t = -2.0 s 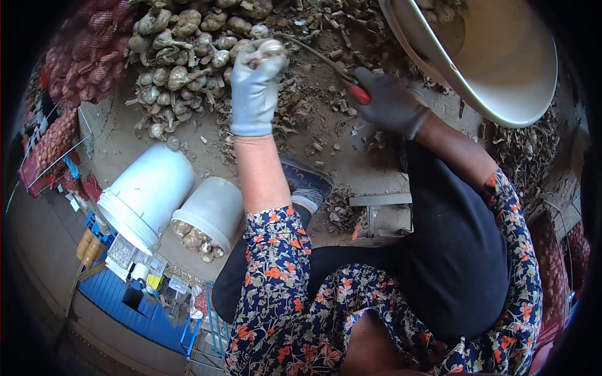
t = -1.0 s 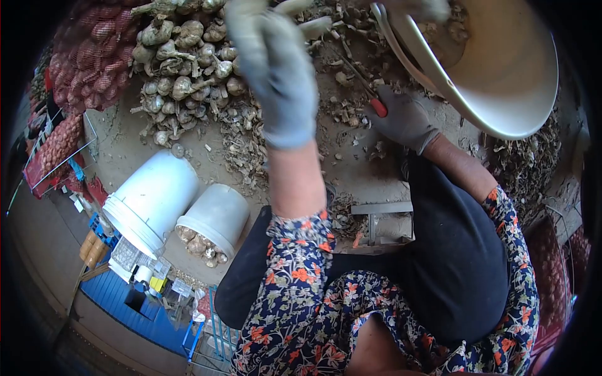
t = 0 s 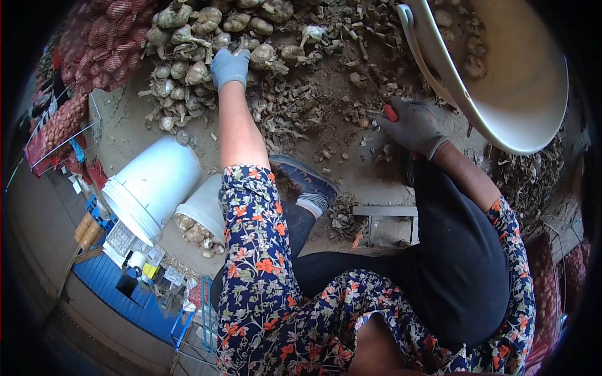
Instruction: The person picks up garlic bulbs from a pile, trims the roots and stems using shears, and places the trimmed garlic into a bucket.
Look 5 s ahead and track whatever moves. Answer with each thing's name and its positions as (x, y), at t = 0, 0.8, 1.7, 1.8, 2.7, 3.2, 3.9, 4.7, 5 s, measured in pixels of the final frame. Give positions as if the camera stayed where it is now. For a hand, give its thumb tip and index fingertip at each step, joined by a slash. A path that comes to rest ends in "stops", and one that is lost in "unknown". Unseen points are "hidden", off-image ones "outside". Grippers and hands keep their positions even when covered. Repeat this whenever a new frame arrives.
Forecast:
garlic bulb: (235, 49) (306, 61) (320, 81) (323, 86) hidden hidden hidden hidden hidden
large brownish garlic bulb: (262, 56) (262, 56) (262, 56) (262, 56) (288, 56) (312, 77) (324, 81) (312, 74) (330, 77)
left hand: (244, 56)/(225, 58) (299, 70)/(301, 49) (337, 98)/(332, 62) (337, 100)/(331, 70) (308, 59)/(274, 43) (334, 96)/(304, 62) (342, 94)/(317, 68) (317, 91)/(305, 57) (344, 95)/(322, 60)
right hand: (381, 120)/(396, 113) (377, 115)/(390, 103) (385, 119)/(389, 99) (385, 129)/(390, 113) (386, 117)/(396, 107) (372, 112)/(386, 91) (378, 121)/(387, 107) (373, 132)/(382, 133) (371, 129)/(380, 135)

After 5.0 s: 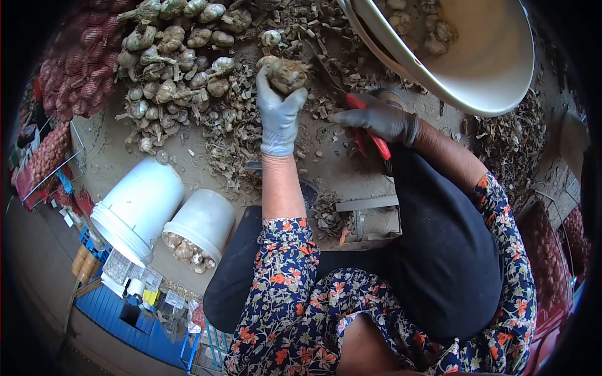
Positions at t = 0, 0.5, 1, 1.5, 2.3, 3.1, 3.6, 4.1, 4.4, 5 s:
red-handled shears: (340, 90) (359, 103) (352, 123) (295, 244) (371, 226) (364, 238) (401, 234) (387, 220) (384, 235) (378, 234)
garlic bulb: (217, 86) (217, 86) (264, 71) (268, 187) (327, 242) (321, 234) (367, 226) (305, 257) (302, 261) (306, 253)
left hand: (302, 91)/(278, 61) (324, 88)/(282, 47) (284, 68)/(263, 62) (249, 162)/(265, 174) (355, 232)/(334, 212) (316, 232)/(327, 215) (385, 220)/(373, 193) (330, 278)/(283, 233) (329, 272)/(295, 247) (328, 271)/(316, 243)
right hand: (334, 120)/(345, 125) (346, 122)/(361, 135) (368, 153)/(365, 138) (350, 272)/(362, 228) (379, 248)/(390, 223) (352, 260)/(364, 248) (379, 262)/(388, 239) (393, 233)/(403, 225) (386, 247)/(402, 232) (382, 249)/(396, 228)

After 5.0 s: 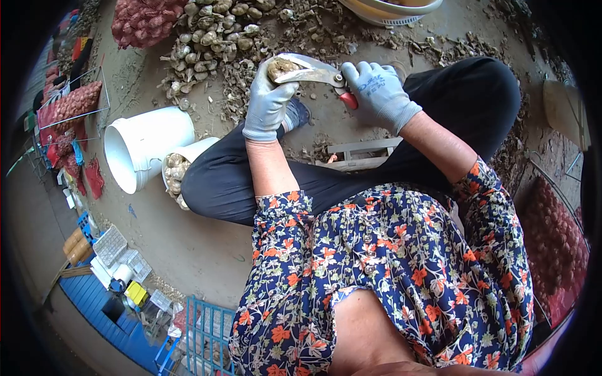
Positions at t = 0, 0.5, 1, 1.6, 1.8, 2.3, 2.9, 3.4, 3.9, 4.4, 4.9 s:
red-handled shears: (338, 78) (345, 86) (379, 82) (329, 57) (348, 63) (342, 62) (342, 70) (333, 69) (333, 74) (335, 77) (335, 78)
garlic bulb: (281, 70) (291, 57) hidden hidden hidden hidden hidden hidden hidden hidden hidden
pale garlic bulb: (251, 29) (251, 29) (251, 29) (251, 29) (253, 29) (263, 22) (265, 38) (275, 38) (276, 39) (286, 39) (285, 46)
low gray stool: (362, 154) (362, 154) (374, 175) (346, 133) (338, 132) stops
left hand: (296, 84)/(288, 58) (299, 57)/(300, 48) (377, 145)/(372, 147) (345, 134)/(346, 138) (262, 39)/(246, 36) (289, 41)/(276, 22) (296, 58)/(277, 26) (293, 59)/(279, 32) (292, 59)/(278, 40) (300, 62)/(291, 40) (295, 70)/(294, 52)
right hand: (344, 96)/(351, 76) (354, 104)/(363, 98) (367, 97)/(377, 97) (327, 72)/(336, 66) (340, 76)/(353, 74) (343, 78)/(353, 67) (343, 90)/(353, 72) (337, 87)/(345, 70) (335, 96)/(346, 87) (336, 94)/(349, 81) (339, 93)/(349, 79)

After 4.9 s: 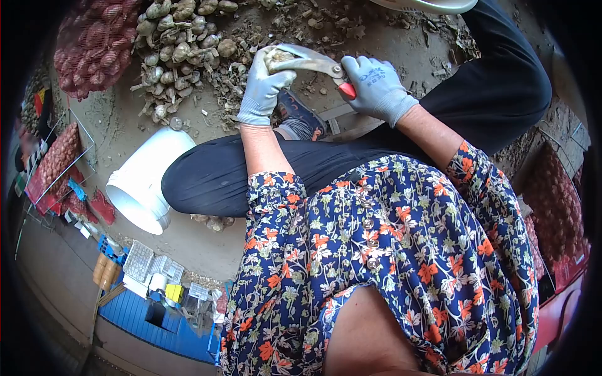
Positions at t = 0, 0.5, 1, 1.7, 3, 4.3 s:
red-handled shears: (336, 70) (339, 75) (351, 63) stops
pale garlic bulb: (280, 61) (289, 72) (282, 51) outside hidden hidden
small white garlic bulb: (265, 1) (265, 1) (265, 1) (265, 1) (108, 211) hidden
brownish garlic bulb: (227, 47) (227, 47) (227, 47) (227, 47) (227, 47) (296, 47)
left hand: (292, 73)/(283, 49) (305, 84)/(296, 61) (292, 55)/(273, 33) (347, 14)/outside (109, 208)/(103, 217) (307, 63)/(287, 35)
right hand: (344, 86)/(351, 68) (350, 92)/(355, 75) (355, 83)/(364, 73) (341, 87)/(353, 86) (339, 85)/(352, 76) (355, 84)/(362, 68)

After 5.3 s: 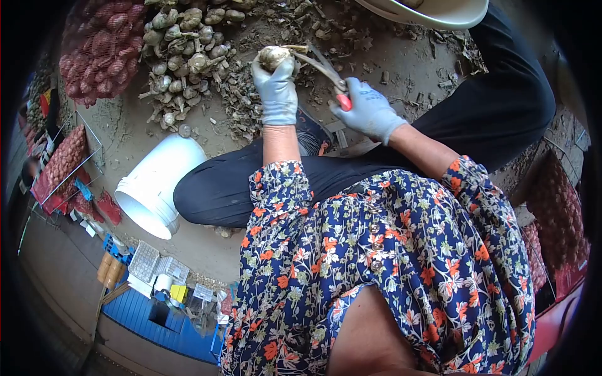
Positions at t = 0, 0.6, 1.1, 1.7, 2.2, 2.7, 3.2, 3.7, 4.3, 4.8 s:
red-handled shears: (340, 85) (341, 67) (323, 58) (336, 73) (319, 81) (336, 74) (315, 69) (333, 49) (331, 59) (339, 56)
garlic bulb: (198, 63) (221, 56) (243, 50) (283, 71) (276, 50) outside hidden hidden hidden hidden
large garlic bulb: hidden hidden hidden hidden hidden hidden (192, 25) (261, 30) (269, 26) (287, 31)
left hand: (290, 60)/(274, 49) (194, 43)/(187, 70) (265, 55)/(237, 39) (292, 83)/(287, 56) (290, 62)/(266, 40) outside (207, 22)/(176, 20) (269, 29)/(263, 20) (278, 44)/(265, 14) (310, 50)/(283, 17)
right hand: (334, 105)/(351, 91) (334, 86)/(349, 86) (335, 77)/(335, 55) (344, 97)/(351, 81) (310, 107)/(319, 109) (329, 97)/(338, 108) (315, 90)/(329, 81) (337, 74)/(349, 67) (335, 85)/(348, 65) (341, 80)/(351, 63)

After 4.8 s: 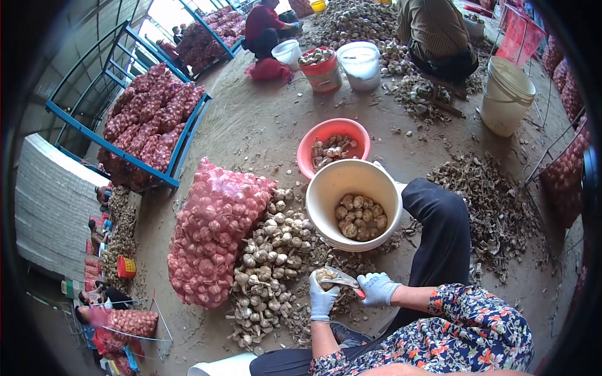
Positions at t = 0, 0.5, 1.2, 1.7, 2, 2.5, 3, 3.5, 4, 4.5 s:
red-handled shears: (355, 283) (354, 284) (352, 288) (350, 285) (350, 279) (349, 286) (350, 293) (357, 294) (356, 287) (364, 296)
large garlic bulb: (325, 277) (327, 278) (327, 280) (327, 280) (319, 279) (319, 285) (320, 291) (315, 296) (324, 289) (373, 205)
left hand: (339, 285)/(321, 270) (341, 284)/(318, 271) (338, 288)/(317, 271) (325, 275)/(325, 272) (335, 284)/(315, 272) (334, 291)/(315, 280) (331, 293)/(312, 285) (327, 297)/(313, 290) (335, 291)/(320, 283) (272, 256)/(260, 255)
right hand: (359, 295)/(363, 284) (357, 296)/(361, 285) (355, 304)/(358, 293) (353, 295)/(359, 284) (360, 289)/(355, 274) (365, 295)/(356, 280) (361, 303)/(355, 289) (365, 302)/(364, 292) (359, 299)/(365, 296) (363, 309)/(374, 301)

